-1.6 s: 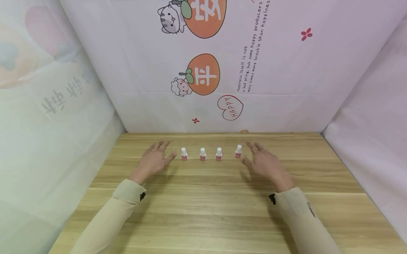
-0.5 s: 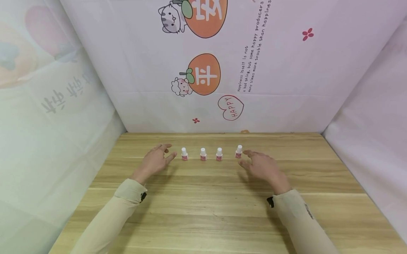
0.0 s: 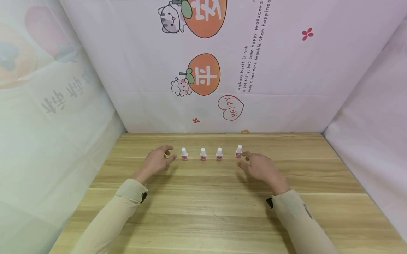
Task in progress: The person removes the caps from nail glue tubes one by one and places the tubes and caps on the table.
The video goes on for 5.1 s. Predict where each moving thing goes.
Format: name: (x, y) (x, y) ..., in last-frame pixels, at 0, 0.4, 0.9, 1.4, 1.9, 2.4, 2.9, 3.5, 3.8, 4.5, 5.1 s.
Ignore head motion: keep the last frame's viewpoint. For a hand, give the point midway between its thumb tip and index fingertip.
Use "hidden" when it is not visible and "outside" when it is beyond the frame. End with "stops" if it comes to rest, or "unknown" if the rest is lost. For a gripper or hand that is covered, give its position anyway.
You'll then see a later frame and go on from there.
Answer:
left hand: (179, 152) (180, 154) (181, 156) (183, 157) (184, 158) (186, 158) (187, 159) (188, 159) (188, 160) (188, 164) (189, 166)
right hand: (244, 158) (241, 159) (239, 160) (239, 162) (236, 164) (235, 166) (232, 167) (227, 167) stops

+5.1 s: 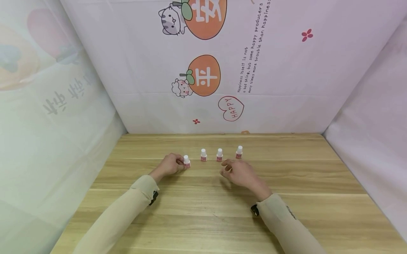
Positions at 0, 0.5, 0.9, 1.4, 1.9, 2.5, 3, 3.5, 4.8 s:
small nail glue bottle with pink label: (187, 164) (189, 166) (190, 167) (192, 169) (194, 170) stops
white nail glue brush cap: (186, 157) (188, 160) (189, 161) (192, 163) (194, 163) (195, 164) stops
left hand: (189, 166) (191, 169) (192, 169) (194, 171) (196, 172) stops
right hand: (225, 169) (224, 168) (224, 169) (221, 168) (218, 168) (212, 168) (206, 167) (205, 167) (201, 165)

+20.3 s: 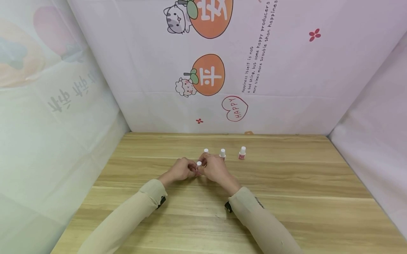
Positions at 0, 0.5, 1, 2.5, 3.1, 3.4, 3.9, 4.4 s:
small nail glue bottle with pink label: (198, 171) (198, 170) (198, 171) (199, 170) (196, 169) (195, 169) (191, 168) (187, 165)
white nail glue brush cap: (199, 164) (199, 163) (199, 163) (203, 157) (206, 156) (207, 156) (208, 159) (207, 160)
left hand: (201, 172) (201, 172) (201, 172) (201, 173) (199, 172) (197, 171) (193, 170) (189, 168)
right hand: (202, 165) (203, 165) (203, 165) (205, 159) (208, 157) (208, 157) (210, 159) (209, 160)

